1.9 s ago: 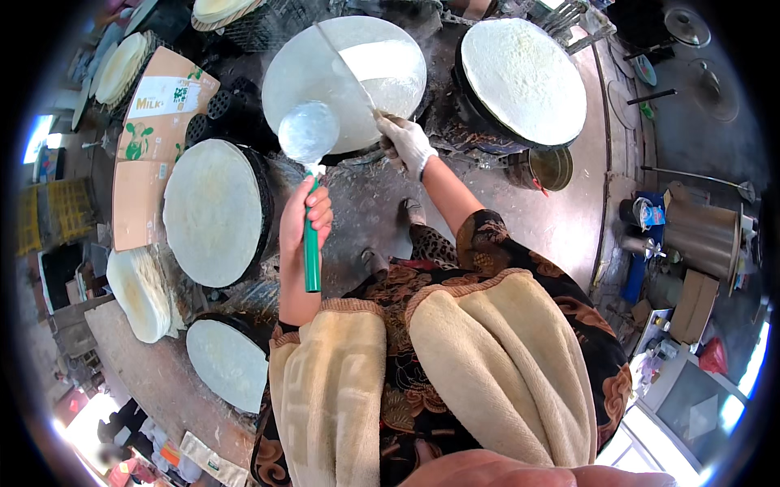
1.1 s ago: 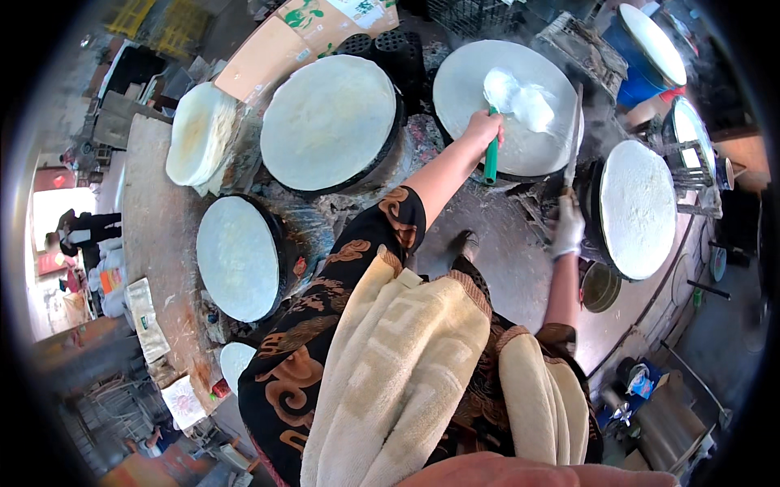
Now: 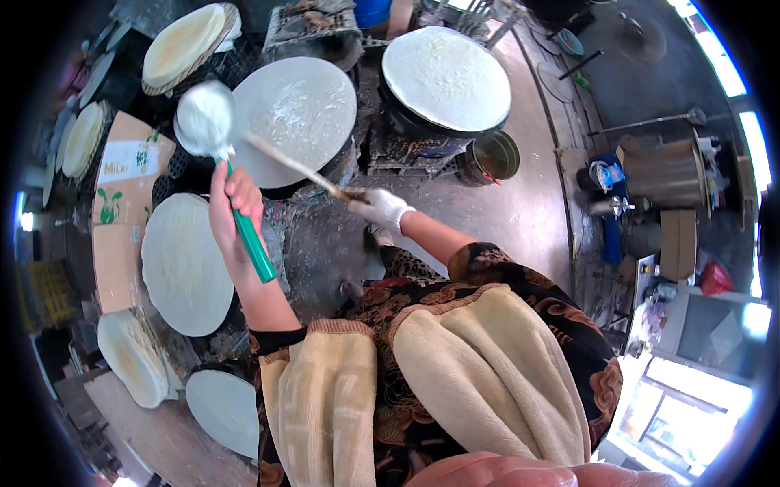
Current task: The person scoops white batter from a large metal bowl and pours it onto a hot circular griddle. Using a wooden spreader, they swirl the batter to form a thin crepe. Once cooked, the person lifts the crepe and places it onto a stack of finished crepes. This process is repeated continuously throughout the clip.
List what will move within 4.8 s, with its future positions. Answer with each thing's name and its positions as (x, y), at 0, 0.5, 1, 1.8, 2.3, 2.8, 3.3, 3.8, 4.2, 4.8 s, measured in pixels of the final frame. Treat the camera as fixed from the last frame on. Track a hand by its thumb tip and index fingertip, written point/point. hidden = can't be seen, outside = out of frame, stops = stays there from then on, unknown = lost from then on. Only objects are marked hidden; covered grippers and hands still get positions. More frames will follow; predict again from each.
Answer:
metal ladle with green handle: (222, 156) (300, 225) (290, 337) (262, 417) (245, 392) (256, 403) (267, 437) (267, 449) stops
long wooden spreader: (305, 170) (260, 237) (294, 353) (272, 427) (254, 403) (267, 414) (279, 445) (280, 457) stops
thin round crepe: (188, 264) (188, 264) (188, 264) (188, 264) (190, 265) (188, 264) (150, 329) (113, 405) (130, 360) (127, 362)
left hand: (220, 163)/(229, 194) (308, 229)/(315, 243) (304, 338)/(322, 353) (274, 417)/(292, 425) (256, 395)/(273, 406) (270, 406)/(286, 415) (280, 437)/(296, 445) (280, 448)/(294, 452) (284, 445)/(282, 439) (281, 448)/(293, 452)
right hand: (354, 201)/(351, 189) (327, 250)/(315, 243) (276, 196)/(289, 203) (239, 256)/(243, 260) (194, 206)/(204, 202) (149, 222)/(151, 210) (88, 341)/(84, 321) (99, 386)/(96, 389) (146, 363)/(143, 364) (154, 364)/(141, 363)

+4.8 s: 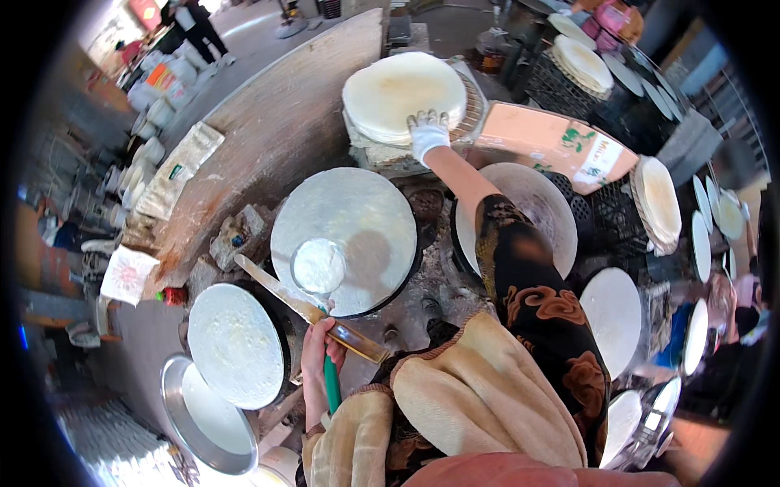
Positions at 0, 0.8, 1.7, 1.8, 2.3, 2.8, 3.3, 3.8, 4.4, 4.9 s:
metal ladle with green handle: (324, 300) (511, 232) (551, 206) (545, 210) (510, 179) (489, 175) (466, 182) (440, 219) (442, 271) (470, 277)
long wooden spreader: (312, 314) (589, 242) (558, 284) (559, 268) (565, 254) (553, 244) (523, 226) (520, 226) (529, 218) (515, 242)
left hand: (328, 319)/(326, 336) (512, 245)/(514, 249) (536, 215)/(548, 205) (525, 210)/(544, 204) (490, 187)/(509, 175) (469, 188)/(486, 171) (446, 201)/(459, 179) (431, 242)/(434, 219) (434, 296)/(435, 272) (459, 294)/(461, 275)
right hand: (412, 142)/(412, 121) (560, 304)/(555, 295) (546, 323)/(546, 317) (543, 309)/(543, 304) (546, 287)/(542, 285) (548, 269)/(541, 269) (541, 264)/(534, 262) (555, 258)/(547, 255) (547, 226)/(541, 223) (562, 241)/(555, 243)

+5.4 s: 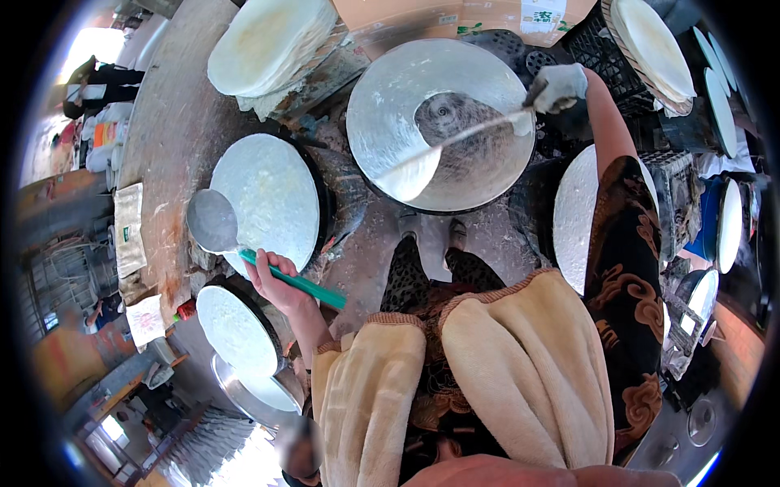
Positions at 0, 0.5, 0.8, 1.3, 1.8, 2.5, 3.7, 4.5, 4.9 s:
metal ladle with green handle: (241, 252) (238, 251) (225, 244) (211, 281) (242, 245) (269, 218) (327, 221) (337, 199) (399, 148)
long wooden spreader: (463, 134) (519, 171) (394, 194) (467, 157) (460, 162) (504, 142) (461, 160) (448, 137) (452, 175)
left hand: (260, 253)/(258, 253) (237, 253)/(256, 269) (222, 248)/(233, 233) (206, 284)/(227, 310) (231, 258)/(248, 251) (259, 235)/(278, 214) (322, 221)/(324, 235) (335, 198)/(332, 223) (396, 152)/(397, 160)
right hand: (527, 110)/(520, 110) (592, 188)/(593, 181) (432, 249)/(436, 242) (476, 221)/(486, 213) (478, 220)/(487, 213) (527, 207)/(533, 204) (467, 198)/(464, 187) (491, 180)/(487, 164) (459, 221)/(462, 206)

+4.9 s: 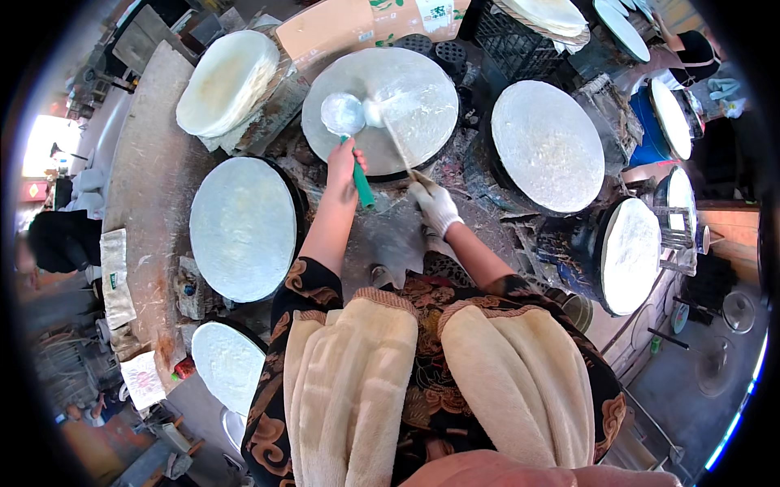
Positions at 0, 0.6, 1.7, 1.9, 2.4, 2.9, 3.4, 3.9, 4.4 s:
metal ladle with green handle: (347, 138) (321, 139) (382, 214) (434, 243) (480, 273) (450, 283) (375, 331) (280, 349) (243, 349)
long wooden spreader: (397, 146) (388, 120) (491, 180) (434, 228) (466, 283) (433, 296) (354, 341) (277, 363) (252, 364)
thin round crepe: (631, 256) (631, 256) (631, 256) (631, 256) (631, 256) (658, 218) (593, 190) (372, 170) (173, 104)
left hand: (346, 141)/(348, 148) (319, 134)/(326, 142) (374, 206)/(367, 232) (430, 242)/(422, 259) (477, 283)/(473, 284) (448, 296)/(438, 316) (387, 332)/(385, 341) (295, 351)/(300, 365) (256, 353)/(263, 366)
right hand: (415, 181)/(416, 173) (408, 163)/(410, 153) (496, 232)/(498, 223) (457, 276)/(453, 256) (604, 258)/(610, 252) (668, 249)/(667, 246) (631, 188)/(637, 178) (359, 112)/(370, 85) (210, 41)/(211, 40)

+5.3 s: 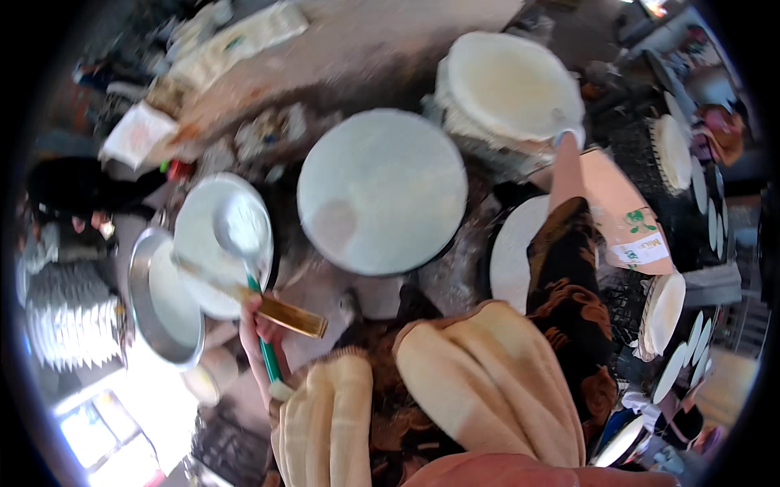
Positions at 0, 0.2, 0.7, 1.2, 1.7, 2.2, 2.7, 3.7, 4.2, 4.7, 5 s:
metal ladle with green handle: (252, 273) (174, 295) (222, 275) (191, 283) (208, 307) (201, 346) (209, 380) (226, 374) (189, 324) (180, 313) (89, 323)
long wooden spreader: (250, 298) (189, 326) (222, 295) (202, 315) (210, 321) (201, 357) (213, 391) (215, 384) (183, 312) (182, 325) (114, 328)
thin round crepe: (512, 85) (515, 83) (543, 87) (512, 81) stops
left hand: (249, 293)/(252, 311) (186, 321)/(196, 331) (213, 300)/(216, 308) (201, 311)/(210, 321) (208, 318)/(212, 312) (203, 354)/(204, 365) (214, 384)/(218, 394) (234, 375)/(237, 382) (190, 325)/(194, 327) (180, 312)/(182, 314) (91, 322)/(94, 325)
right hand: (554, 108)/(564, 116) (562, 122)/(562, 123) (565, 119)/(569, 123) (554, 114)/(576, 120) (308, 208)/(311, 201) (353, 262)/(350, 255) (290, 329)/(291, 327) (249, 381)/(242, 365) (195, 313)/(200, 304) (191, 334)/(199, 329) (126, 337)/(132, 335)

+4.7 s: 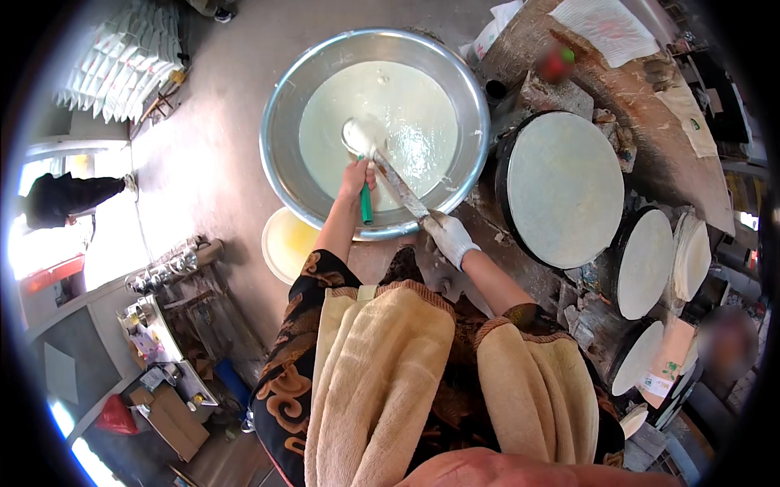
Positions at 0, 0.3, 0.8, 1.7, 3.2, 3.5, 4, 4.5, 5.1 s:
metal ladle with green handle: (363, 158) (288, 36) (337, 96) (620, 325) (486, 486) (496, 484) (518, 476) (530, 466) (533, 454)
long wooden spreader: (402, 190) (412, 124) (468, 124) (574, 421) (464, 485) outside (493, 484) outside (506, 471)
left hand: (366, 158)/(366, 163) (298, 40)/(296, 52) (320, 89)/(307, 113) (614, 325)/(609, 326) (494, 480)/outside (504, 475)/(498, 485) (523, 466)/(519, 476) (534, 458)/(534, 466) (531, 448)/(537, 454)
right hand: (427, 220)/(424, 215) (461, 181)/(441, 177) (532, 184)/(505, 198) (534, 429)/(527, 421) (469, 474)/(462, 468) (489, 481)/(485, 476) (487, 480)/(483, 474) outside/(472, 481) (480, 478)/(476, 472)

